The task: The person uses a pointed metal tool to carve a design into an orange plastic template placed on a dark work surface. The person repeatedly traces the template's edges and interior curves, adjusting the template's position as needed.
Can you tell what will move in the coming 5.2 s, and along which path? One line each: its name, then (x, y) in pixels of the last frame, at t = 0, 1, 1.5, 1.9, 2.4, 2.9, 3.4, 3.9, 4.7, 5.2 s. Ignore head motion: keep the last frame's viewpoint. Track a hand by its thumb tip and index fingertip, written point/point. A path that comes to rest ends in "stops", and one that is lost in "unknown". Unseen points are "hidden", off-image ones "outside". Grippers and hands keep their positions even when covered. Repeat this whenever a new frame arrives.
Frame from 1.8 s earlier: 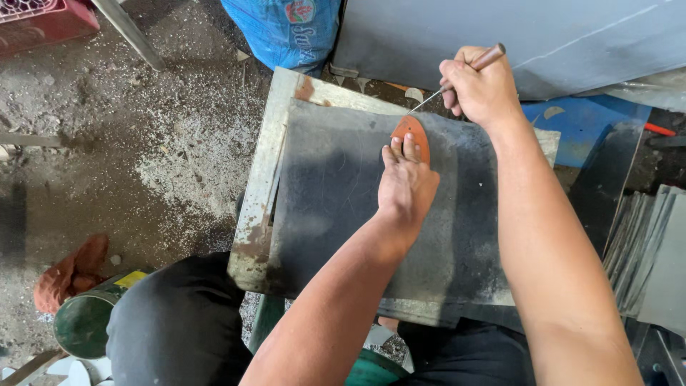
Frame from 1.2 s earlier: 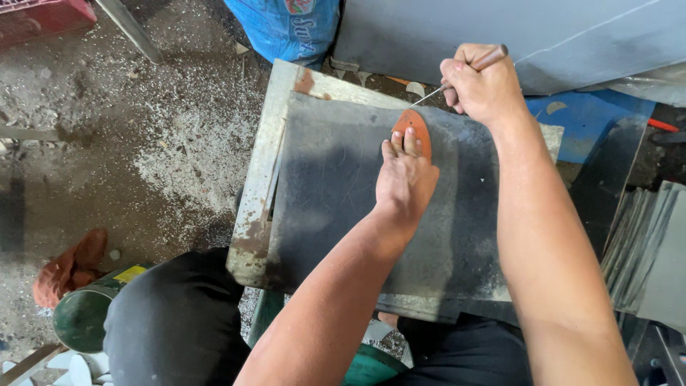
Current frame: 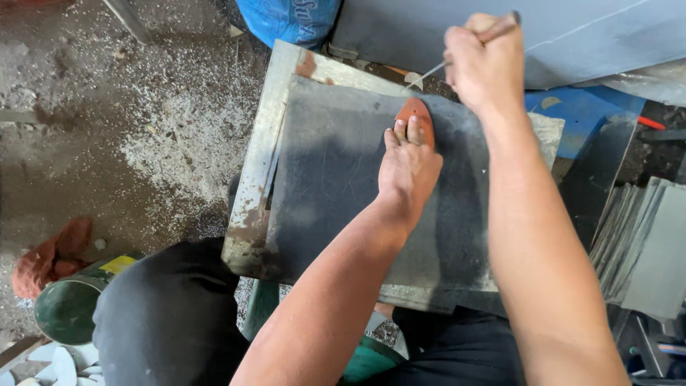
pointed metal scriber with brown handle: (466, 49) (494, 112) (456, 253) (444, 265) (541, 252) (414, 178) (429, 134) (433, 150) (437, 123) (436, 89)
orange curved plastic template: (418, 134) (416, 136) (421, 136) (424, 138) (425, 137) (429, 131) (431, 159) (432, 156) stops
left hand: (419, 165)/(418, 149) (425, 161)/(421, 143) (422, 162)/(421, 154) (430, 161)/(427, 155) (435, 167)/(432, 150) (444, 183)/(454, 149) (441, 192)/(461, 142) (465, 163)/(463, 111) (414, 179)/(455, 144) (410, 182)/(429, 135)
right hand: (451, 31)/(458, 59) (477, 97)/(482, 124) (446, 237)/(446, 249) (429, 239)/(435, 248) (530, 242)/(529, 259) (396, 188)/(416, 181) (407, 143)/(418, 135) (419, 147)/(431, 140) (424, 131)/(426, 121) (415, 92)/(438, 99)

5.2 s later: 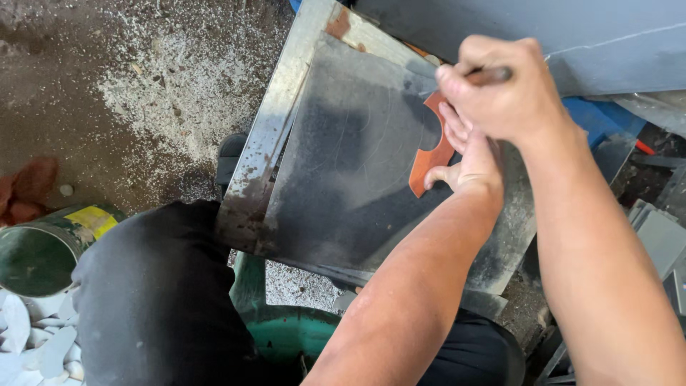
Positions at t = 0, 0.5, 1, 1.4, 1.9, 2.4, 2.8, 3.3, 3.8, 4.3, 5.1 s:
pointed metal scriber with brown handle: (472, 80) (487, 58) (499, 223) (442, 268) (441, 253) (476, 227) stops
orange curved plastic template: (445, 145) (445, 143) (431, 146) (356, 224) (397, 228) (460, 203) (462, 203) stops
dark grey rectangular sheet: (416, 161) (416, 161) (410, 173) (382, 211) (385, 220) (395, 217) (402, 217) stops
left hand: (416, 174)/(442, 127) (413, 184)/(439, 124) (412, 197)/(420, 163) (339, 254)/(341, 232) (365, 252)/(380, 205) (421, 235)/(446, 188) (422, 241)/(449, 182) (412, 251)/(449, 184) (414, 254)/(452, 185) (414, 255)/(451, 185) (420, 252)/(452, 186)
right hand: (448, 79)/(471, 92) (472, 47)/(494, 65) (482, 213)/(490, 208) (414, 270)/(424, 267) (392, 279)/(424, 263) (413, 258)/(450, 226) (411, 257)/(450, 223) (411, 258)/(449, 226) (414, 258)/(450, 226) (414, 257)/(449, 226) (415, 260)/(450, 231)

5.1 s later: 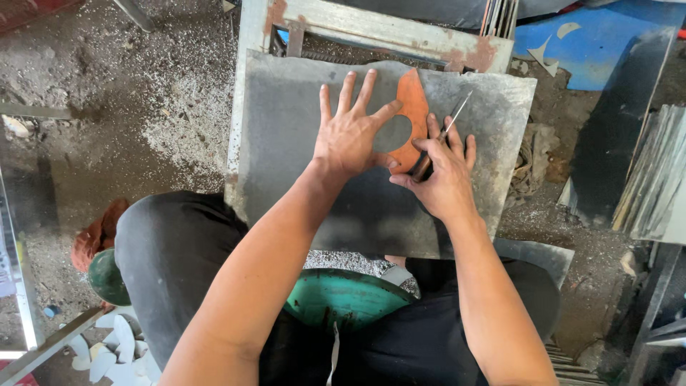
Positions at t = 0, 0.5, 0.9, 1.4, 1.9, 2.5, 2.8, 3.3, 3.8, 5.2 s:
pointed metal scriber with brown handle: (441, 137) (442, 139) (443, 136) (461, 68) (460, 82) (464, 78) (436, 177) (437, 204) (472, 190) (421, 105)
orange curved plastic template: (418, 120) (419, 120) (416, 109) (416, 101) (417, 99) (419, 101) (421, 103) stops
left hand: (390, 171)/(400, 102) (393, 172)/(401, 102) (412, 137)/(408, 109) (417, 127)/(414, 104) (412, 127)/(418, 99) (412, 124)/(415, 103) (412, 127)/(414, 113) (413, 122)/(414, 109) (414, 124)/(414, 118) (402, 142)/(425, 102)
right hand: (392, 183)/(416, 147) (393, 185)/(417, 149) (400, 179)/(427, 130) (458, 53)/(448, 62) (457, 68)/(448, 76) (455, 69)/(449, 81) (428, 159)/(430, 167) (426, 189)/(419, 193) (460, 177)/(454, 179) (405, 105)/(420, 99)

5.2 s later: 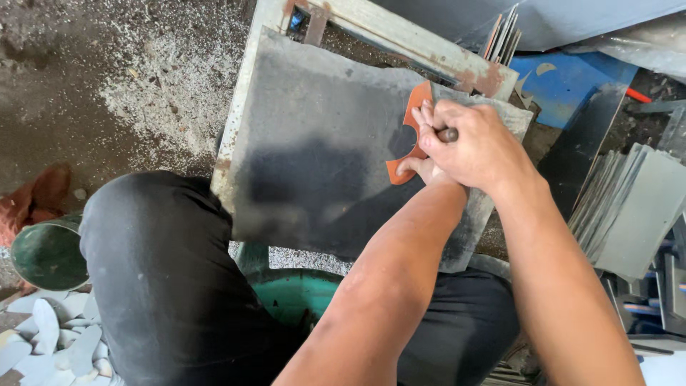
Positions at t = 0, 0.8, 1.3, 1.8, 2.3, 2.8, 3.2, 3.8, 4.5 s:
pointed metal scriber with brown handle: (437, 135) (440, 129) (434, 130) (426, 139) (441, 115) (432, 77) (527, 63) (469, 187) (546, 190)
orange curved plastic template: (420, 129) (423, 135) (423, 136) (419, 134) (425, 135) (423, 135) (422, 133) (366, 148) (386, 174)
dark grey rectangular sheet: (373, 153) (373, 153) (373, 153) (373, 153) (373, 153) (373, 153) (373, 153) (354, 152) (362, 151)
left hand: (400, 159)/(425, 124) (395, 171)/(432, 120) (396, 173)/(427, 120) (401, 173)/(443, 137) (393, 169)/(419, 113) (390, 160)/(416, 117) (390, 157)/(417, 117) (356, 193)/(344, 168) (372, 205)/(384, 151)
right hand: (422, 132)/(436, 129) (425, 129)/(435, 130) (417, 124)/(430, 127) (409, 129)/(417, 126) (434, 108)/(447, 110) (419, 75)/(431, 77) (540, 45)/(549, 68) (446, 181)/(451, 179) (525, 164)/(534, 162)

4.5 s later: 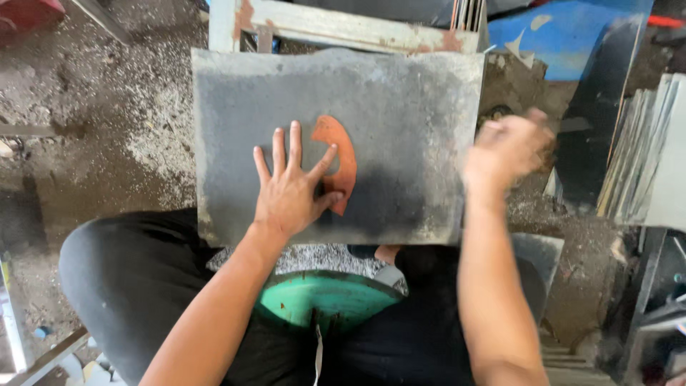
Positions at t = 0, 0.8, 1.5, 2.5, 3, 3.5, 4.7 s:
pointed metal scriber with brown handle: (512, 145) (440, 109) (437, 109) (435, 113) (454, 29) outside (429, 194)
orange curved plastic template: (344, 163) (410, 98) (407, 97) (407, 100) (408, 88) (406, 85) (403, 90)
left hand: (339, 195)/(336, 142) (398, 139)/(397, 74) (397, 139)/(394, 70) (390, 130)/(390, 73) (400, 105)/(399, 75) (401, 103)/(399, 75) (403, 110)/(401, 96)
right hand: (485, 124)/(493, 120) (393, 162)/(424, 137) (391, 161)/(419, 133) (392, 163)/(420, 132) (455, 10)/(459, 30) outside (420, 184)/(421, 192)

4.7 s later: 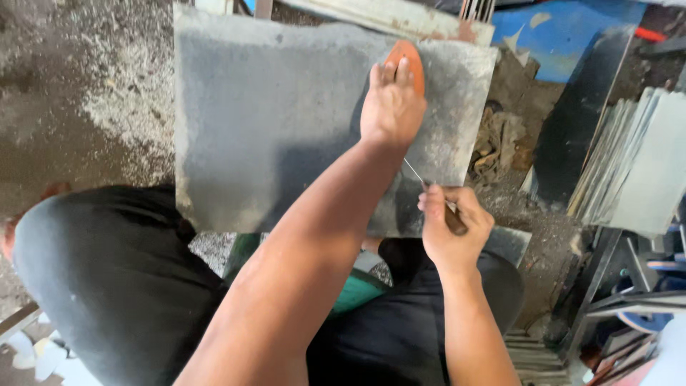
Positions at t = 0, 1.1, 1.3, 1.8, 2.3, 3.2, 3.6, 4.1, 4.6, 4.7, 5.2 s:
pointed metal scriber with brown handle: (436, 198) (413, 126) (388, 127) (396, 75) (404, 105) (396, 45) (435, 11) (436, 7) (503, 127) (483, 149) (475, 147)
orange curved plastic template: (411, 81) (416, 100) (420, 79) (414, 112) (411, 96) (421, 100) (422, 93) (423, 92) (415, 83) (400, 111) (404, 129)
dark grey rectangular sheet: (327, 129) (327, 129) (327, 129) (327, 129) (327, 129) (327, 129) (327, 129) (327, 129) (328, 127) (327, 127) (317, 118)
left hand: (409, 103)/(407, 88) (419, 123)/(429, 99) (426, 123)/(439, 98) (453, 136)/(463, 102) (450, 142)/(456, 83) (396, 127)/(425, 86) (394, 131)/(415, 75) (395, 131)/(417, 75) (401, 149)/(402, 126) (387, 163)/(383, 128) (370, 131)/(383, 118)
right hand: (427, 188)/(427, 195) (400, 132)/(409, 127) (373, 133)/(392, 132) (381, 91)/(392, 84) (395, 101)/(405, 94) (384, 42)/(406, 39) outside/(451, 10) outside (471, 133)/(475, 124) (454, 153)/(459, 154) (446, 146)/(466, 127)

